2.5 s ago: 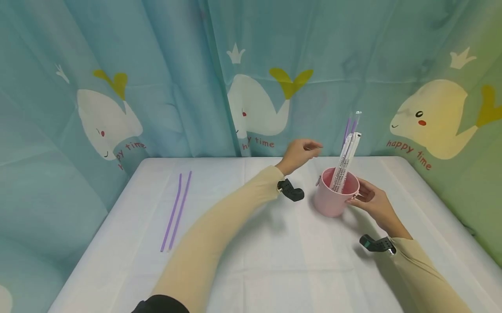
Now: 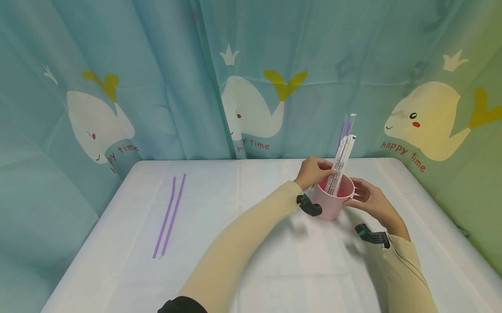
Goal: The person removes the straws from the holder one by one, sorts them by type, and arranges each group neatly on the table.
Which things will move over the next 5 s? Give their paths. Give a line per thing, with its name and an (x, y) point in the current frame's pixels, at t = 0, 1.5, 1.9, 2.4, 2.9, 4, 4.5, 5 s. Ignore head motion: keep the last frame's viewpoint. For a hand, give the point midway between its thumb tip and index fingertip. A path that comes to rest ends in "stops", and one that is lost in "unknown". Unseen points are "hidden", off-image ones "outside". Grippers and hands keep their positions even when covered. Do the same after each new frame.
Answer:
white paper-wrapped straw: (336, 166) (325, 148) (324, 136) (313, 131) (286, 146) (250, 196) (246, 202) (245, 205)
left hand: (337, 169) (329, 144) (327, 130) (316, 123) (289, 138) (250, 186) (245, 193) (245, 195)

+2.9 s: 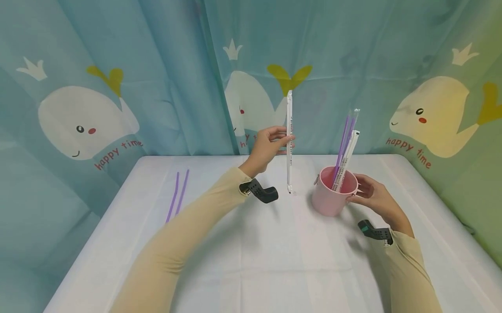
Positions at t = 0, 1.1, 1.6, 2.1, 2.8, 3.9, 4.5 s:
white paper-wrapped straw: (289, 142) (253, 191) (249, 198) (248, 201) (249, 200) (249, 195) (249, 195)
left hand: (293, 134) (253, 182) (248, 189) (248, 192) (247, 192) (248, 183) (264, 164)

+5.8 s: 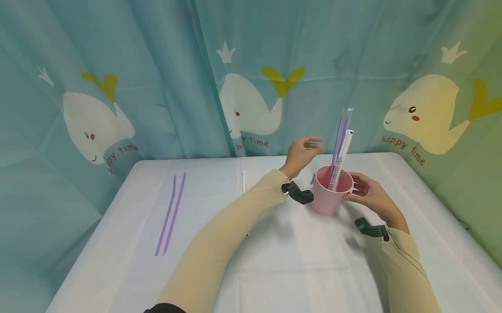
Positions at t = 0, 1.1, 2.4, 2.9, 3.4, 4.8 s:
purple straw in clear wrapper: (336, 150) (336, 150) (329, 140) (326, 130) (323, 113) (270, 138)
left hand: (324, 144) (336, 154) (331, 142) (330, 126) (327, 111) (273, 135)

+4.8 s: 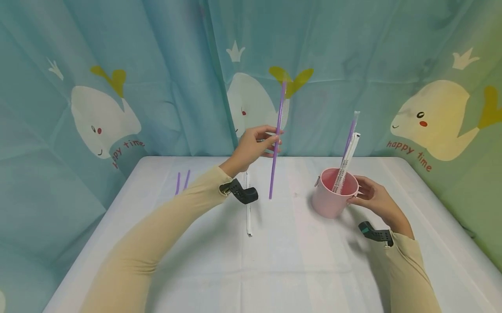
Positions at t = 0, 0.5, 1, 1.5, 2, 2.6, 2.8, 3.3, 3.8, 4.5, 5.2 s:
purple straw in clear wrapper: (278, 139) (244, 152) (217, 164) (187, 178) (172, 189) (162, 199) (162, 202) (163, 206) stops
left hand: (280, 135) (247, 146) (219, 157) (187, 167) (172, 177) (163, 189) (163, 192) (164, 194) (164, 196) (162, 178) (210, 131)

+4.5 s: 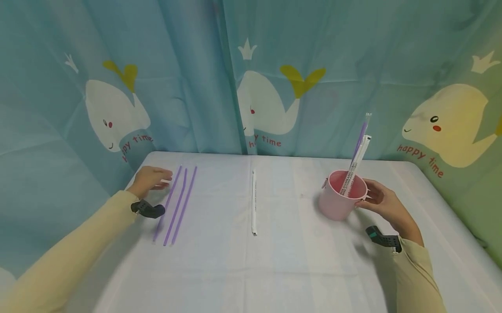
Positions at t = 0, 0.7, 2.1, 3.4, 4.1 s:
purple straw in clear wrapper: (357, 150) (357, 150) (357, 150) (352, 150) (346, 142)
left hand: (170, 174) (219, 129) (346, 145) (352, 156) (348, 144)

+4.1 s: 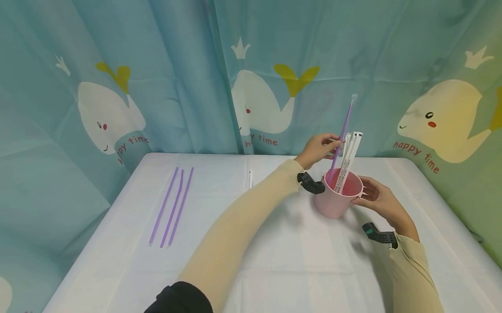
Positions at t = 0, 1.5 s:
purple straw in clear wrapper: (341, 140) (306, 123)
left hand: (343, 142) (309, 121)

